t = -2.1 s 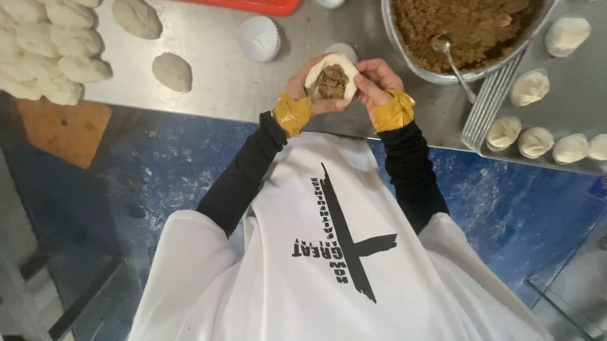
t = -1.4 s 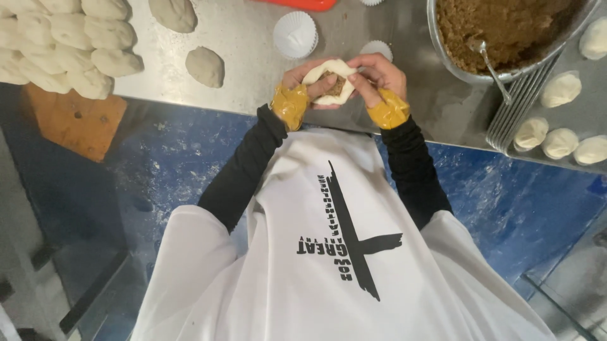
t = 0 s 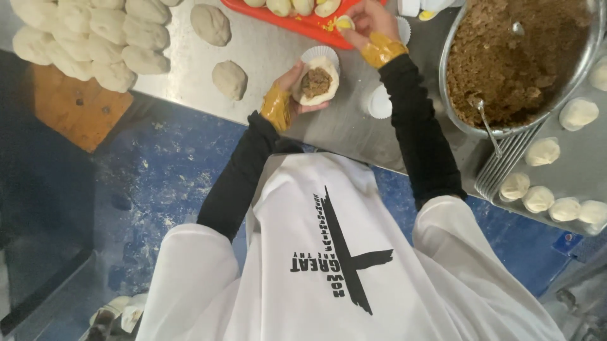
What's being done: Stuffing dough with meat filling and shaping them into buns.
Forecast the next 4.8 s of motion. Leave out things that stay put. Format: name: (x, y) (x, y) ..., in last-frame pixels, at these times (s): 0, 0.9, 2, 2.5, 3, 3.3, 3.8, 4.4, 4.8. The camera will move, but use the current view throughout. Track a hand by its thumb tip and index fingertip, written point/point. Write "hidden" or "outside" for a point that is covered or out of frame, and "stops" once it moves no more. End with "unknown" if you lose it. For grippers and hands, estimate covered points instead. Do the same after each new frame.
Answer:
white dough bun with meat filling: (319, 81) (377, 91) (400, 109) (392, 114) (394, 120) (394, 123) (403, 118) (392, 118) (384, 119)
boiled egg wedge: (344, 23) (390, 88) (401, 107) (391, 110) hidden hidden hidden hidden hidden
left hand: (297, 62)/(317, 66) (377, 89)/(385, 72) (402, 113)/(405, 92) (400, 116)/(401, 97) (400, 122)/(403, 104) (397, 124)/(404, 109) (405, 121)/(406, 101) (394, 122)/(396, 99) (385, 123)/(394, 103)
right hand: (344, 30)/(351, 17) (393, 94)/(392, 81) (410, 117)/(415, 107) (402, 129)/(409, 121) (411, 121)/(420, 111) (403, 122)/(411, 112) (407, 126)/(412, 111) (396, 132)/(407, 123) (389, 128)/(398, 119)

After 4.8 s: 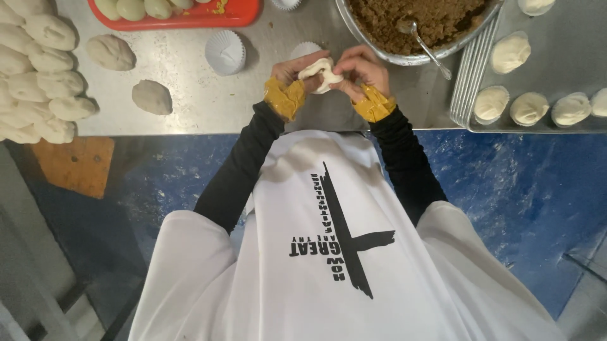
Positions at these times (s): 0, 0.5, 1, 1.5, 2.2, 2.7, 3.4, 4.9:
white dough bun with meat filling: (321, 75) (322, 74) (326, 68) (321, 74) (311, 76) (297, 92) (325, 55) hidden
white paper cup liner: (305, 51) (305, 51) (305, 51) (305, 51) (305, 51) (305, 51) (320, 60) hidden
left hand: (322, 79)/(325, 55) (321, 73)/(317, 27) (295, 49)/(319, 47) (296, 35)/(323, 50) (300, 46)/(325, 53) (293, 63)/(314, 76) (261, 91)/(287, 87) (287, 80)/(278, 56)
right hand: (331, 82)/(335, 70) (331, 83)/(333, 60) (336, 73)/(340, 61) (326, 80)/(331, 68) (331, 75)/(334, 68) (307, 99)/(306, 85) (334, 73)/(331, 50) unknown

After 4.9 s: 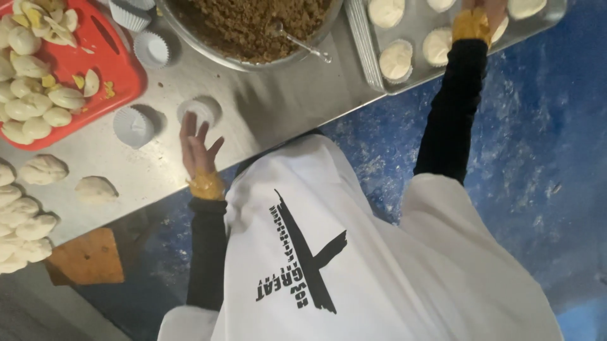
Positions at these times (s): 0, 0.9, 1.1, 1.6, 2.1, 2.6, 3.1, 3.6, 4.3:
white dough piece: (96, 189) (137, 162) (146, 154) (140, 149) (131, 142) (124, 159) (155, 145) (148, 145) (122, 157)
white paper cup liner: (197, 114) (175, 126) stops
left hand: (191, 137)/(185, 114) (132, 162)/(129, 165) (155, 146)/(152, 141) (158, 135)/(165, 110) (138, 135)/(182, 106) (148, 145)/(168, 102) (166, 131)/(188, 109) (164, 149)/(188, 109) (115, 140)/(168, 109)

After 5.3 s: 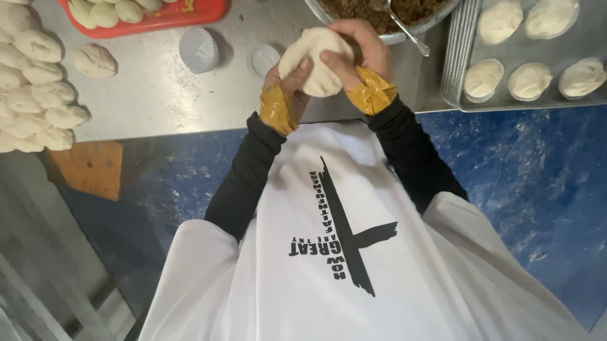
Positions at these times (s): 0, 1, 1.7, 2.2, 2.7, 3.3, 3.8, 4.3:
white dough piece: (316, 62) (320, 75) (311, 71) (293, 75) (296, 73) (298, 71) (309, 40) outside
metal spoon: (402, 27) (402, 27) hidden hidden (417, 0) (409, 3) (404, 9) outside
left hand: (303, 61)/(314, 49) (321, 93)/(321, 68) (311, 87)/(310, 65) (293, 88)/(291, 65) (298, 84)/(296, 63) (298, 84)/(295, 61) (310, 53)/(308, 30) outside
right hand: (323, 55)/(332, 28) (326, 81)/(324, 52) (434, 20)/(437, 6) (456, 11)/(461, 5) (440, 16)/(427, 4) (430, 7)/(416, 3) (428, 15)/(416, 7) outside

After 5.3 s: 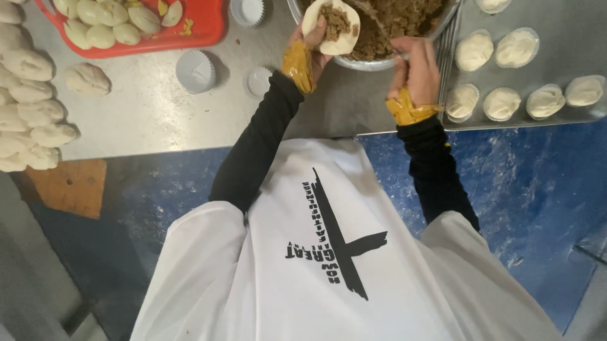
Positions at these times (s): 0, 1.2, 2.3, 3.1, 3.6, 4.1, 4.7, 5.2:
white dough piece: (331, 27) (296, 58) (288, 58) (320, 23) (317, 27) (305, 45) (291, 76) (246, 94)
metal spoon: (381, 31) hidden (370, 26) (338, 35) (340, 51) (384, 37) (368, 50) (368, 50)
left hand: (319, 24)/(327, 9) (295, 64)/(294, 45) (286, 61)/(285, 43) (306, 14)/outside (314, 28)/(314, 10) (313, 51)/(304, 26) (297, 80)/(292, 54) (244, 95)/(245, 71)
right hand: (404, 59)/(399, 46) (398, 32)/(395, 16) (389, 31)/(379, 21) (361, 68)/(354, 44) (364, 72)/(354, 53) (389, 66)/(393, 51) (318, 71)/(318, 59) (264, 85)/(261, 66)

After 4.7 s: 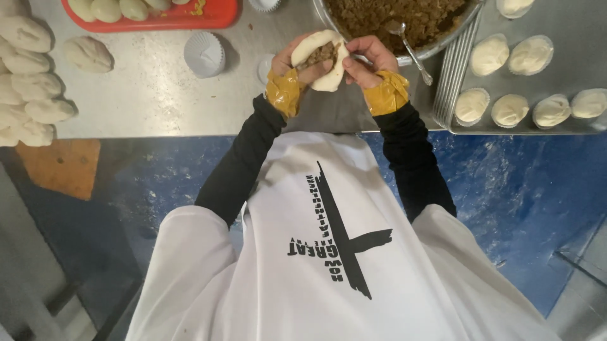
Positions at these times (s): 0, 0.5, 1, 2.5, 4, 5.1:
white dough piece: (320, 60) (274, 74) (205, 97) (178, 73) (221, 61) (231, 68)
boiled egg piece with yellow yolk: hidden hidden hidden (173, 66) (217, 59) (228, 68)
left hand: (328, 65)/(325, 36) (274, 73)/(275, 49) (200, 94)/(202, 76) (164, 67)/(176, 55) (223, 65)/(212, 38) (234, 74)/(226, 46)
right hand: (348, 58)/(349, 45) (294, 66)/(293, 46) (219, 19)/(213, 14) unknown

